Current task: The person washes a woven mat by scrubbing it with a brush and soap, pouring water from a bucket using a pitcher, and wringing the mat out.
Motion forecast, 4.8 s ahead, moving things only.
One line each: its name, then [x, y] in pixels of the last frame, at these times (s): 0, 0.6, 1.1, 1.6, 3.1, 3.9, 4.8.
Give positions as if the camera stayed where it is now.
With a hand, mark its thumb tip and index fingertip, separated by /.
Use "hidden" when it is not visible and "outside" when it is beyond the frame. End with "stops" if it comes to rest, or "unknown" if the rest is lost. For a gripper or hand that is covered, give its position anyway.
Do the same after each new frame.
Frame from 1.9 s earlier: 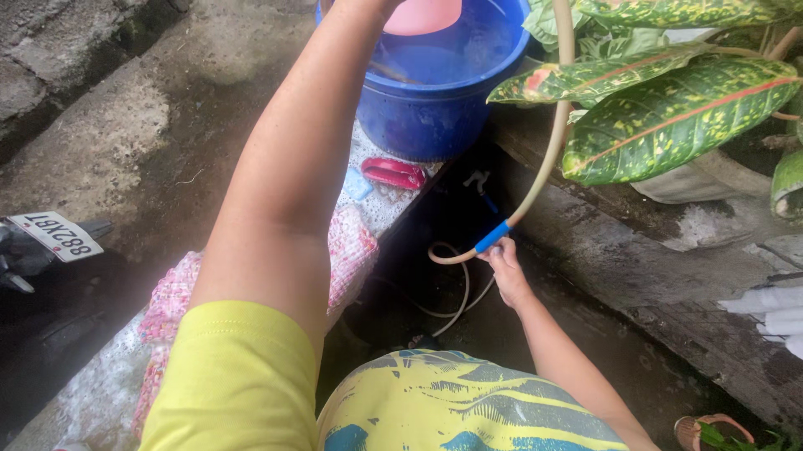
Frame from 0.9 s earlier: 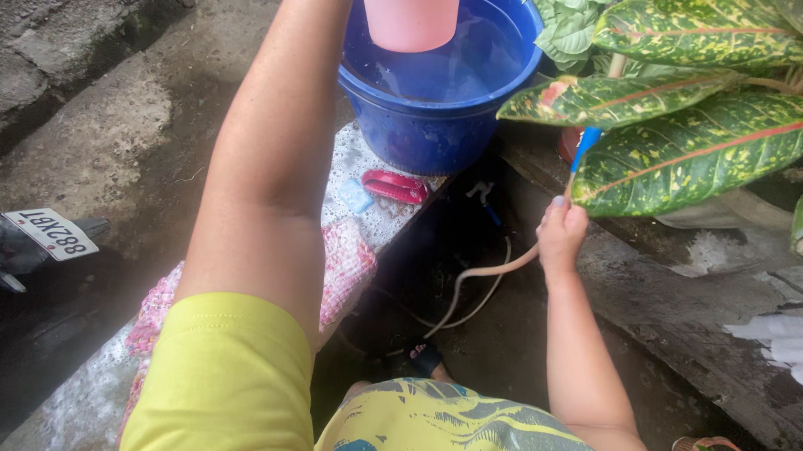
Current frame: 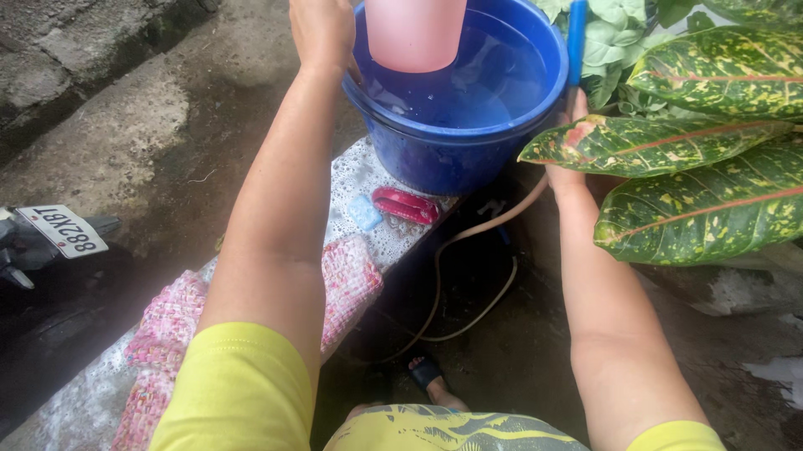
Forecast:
beige hose with blue connector: [575, 69] [359, 88] [371, 94] [388, 100] [344, 145] [382, 142] [340, 65]
left hand: outside [296, 18]/[270, 6] [311, 19]/[293, 8] [360, 69]/[335, 59] [284, 86]/[277, 97] [331, 92]/[323, 107] [400, 71]/[346, 81]
right hand: [562, 120]/[580, 88] [545, 102]/[550, 82] [528, 105]/[530, 92] [538, 94]/[536, 85] [545, 37]/[544, 21] [516, 123]/[513, 114] [526, 59]/[524, 52]

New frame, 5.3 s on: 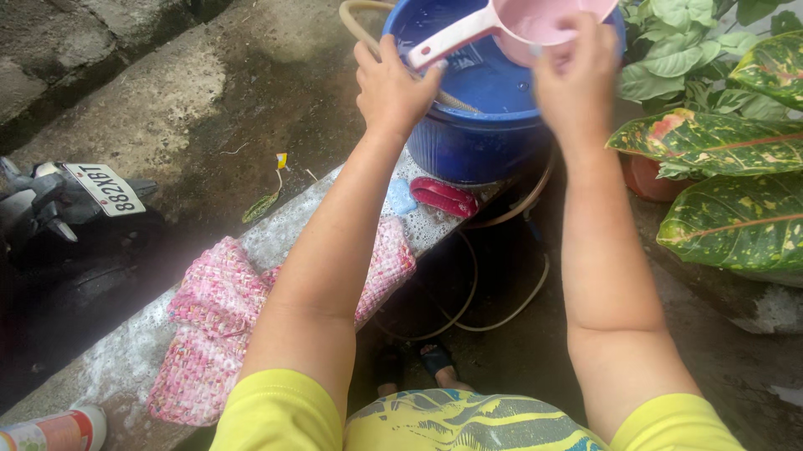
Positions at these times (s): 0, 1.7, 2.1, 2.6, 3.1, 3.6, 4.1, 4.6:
beige hose with blue connector: [364, 38] hidden [398, 76] [368, 39] [354, 47] [342, 58] [348, 69] [344, 118]
pink plastic pitcher: [546, 20] [552, 35] [552, 35] [552, 35] [561, 27] [537, 7] [481, 58] [527, 171]
right hand: [540, 51]/[563, 21] [469, 119]/[461, 109] [461, 13]/[458, 27] outside/[472, 17] [518, 2]/[499, 3] [520, 2]/outside [497, 76]/[504, 51] [511, 28]/[520, 33]

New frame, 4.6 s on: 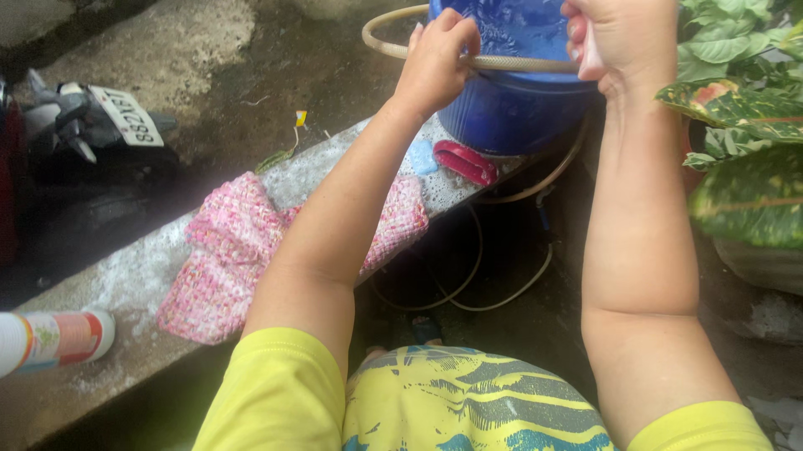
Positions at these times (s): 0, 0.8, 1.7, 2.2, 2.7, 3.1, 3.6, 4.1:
beige hose with blue connector: [389, 49] [350, 161] [414, 251] stops
pink plastic pitcher: [590, 44] [198, 361] [143, 332] [121, 337] [236, 305] [268, 366] [282, 416] [295, 414]
pink woven mat: [248, 248] [248, 248] [279, 281] [304, 265] [309, 285] [328, 340] [326, 352] [383, 393]
left hand: [472, 68]/[473, 51] [434, 181]/[437, 166] [259, 236]/[241, 213] [256, 226]/[232, 212] [311, 263]/[317, 256] [326, 329]/[339, 316] [369, 333]/[380, 330] [377, 342]/[382, 330]
right hand: outside [403, 173]/[409, 122] [321, 266]/[308, 231] [311, 261]/[304, 226] [348, 269]/[357, 248] [330, 301]/[347, 273] [341, 334]/[350, 294] [363, 361]/[364, 328]

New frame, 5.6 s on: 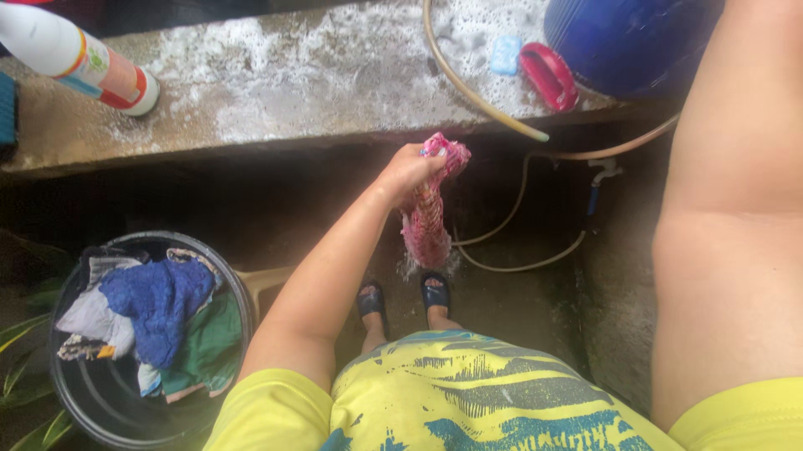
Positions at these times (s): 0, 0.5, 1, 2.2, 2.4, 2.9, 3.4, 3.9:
pink plastic pitcher: hidden outside outside [493, 61] [497, 78] [486, 84] [476, 93] [574, 52]
pink woven mat: [429, 207] [437, 199] [463, 196] [464, 194] [455, 198] [443, 198] [436, 202] [465, 201]
left hand: [445, 158]/[448, 160] [449, 160]/[453, 158] [493, 138]/[498, 137] [485, 129]/[477, 122] [482, 134]/[483, 138] [474, 145]/[487, 130] [462, 148]/[468, 136] [475, 149]/[482, 126]

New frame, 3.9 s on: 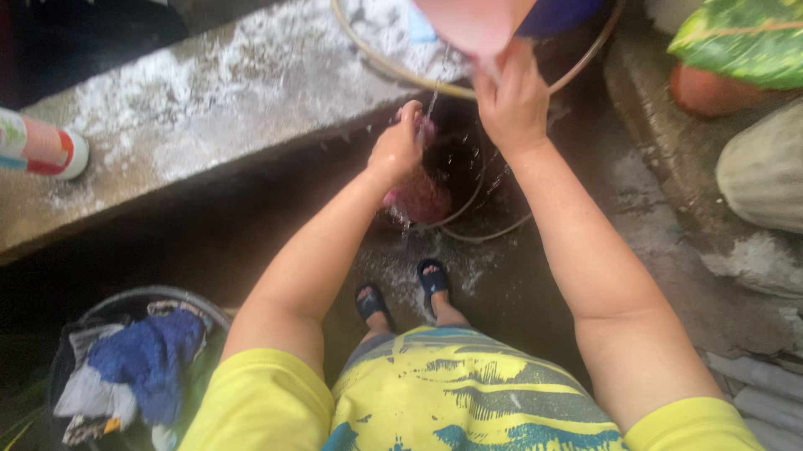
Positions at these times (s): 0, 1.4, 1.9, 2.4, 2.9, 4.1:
pink plastic pitcher: [474, 19] outside [365, 13] [363, 47] [380, 56] [401, 66]
pink woven mat: [422, 188] [419, 174] [388, 186] [401, 192] [374, 179] [384, 171]
left hand: [416, 135]/[419, 111] [399, 134]/[384, 133] [394, 111]/[400, 117] [407, 129]/[418, 141] [408, 122]/[410, 113] [403, 118]/[406, 124]
right hand: [477, 68]/[500, 44] outside [382, 62]/[385, 75] [375, 104]/[387, 89] [394, 100]/[407, 77] [402, 127]/[410, 92]

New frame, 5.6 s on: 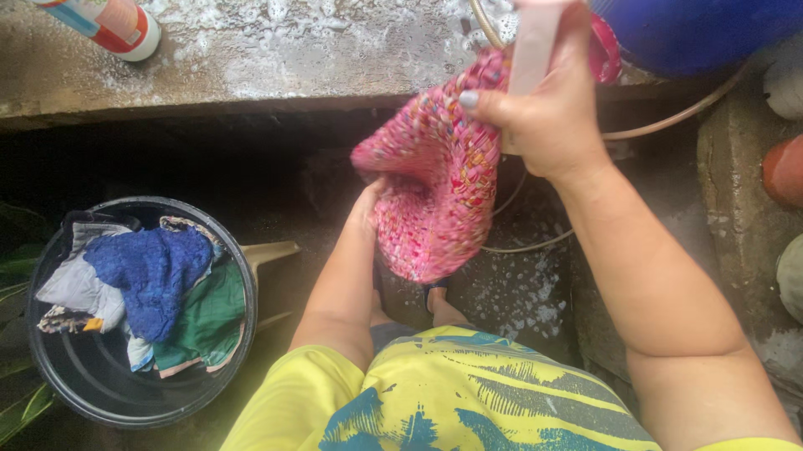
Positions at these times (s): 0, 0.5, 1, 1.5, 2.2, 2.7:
pink plastic pitcher: [537, 31] [506, 21] outside outside outside outside
pink woven mat: [437, 175] [439, 193] [451, 180] [434, 190] [457, 160] [450, 168]
left hand: [384, 173]/[407, 180] [386, 161]/[397, 166] [459, 133]/[455, 130] [446, 149]/[431, 133] [485, 102]/[481, 122] [480, 95]/[482, 101]
right hand: [466, 98]/[529, 4] [483, 127]/[522, 65] outside outside outside [474, 64]/[488, 53]

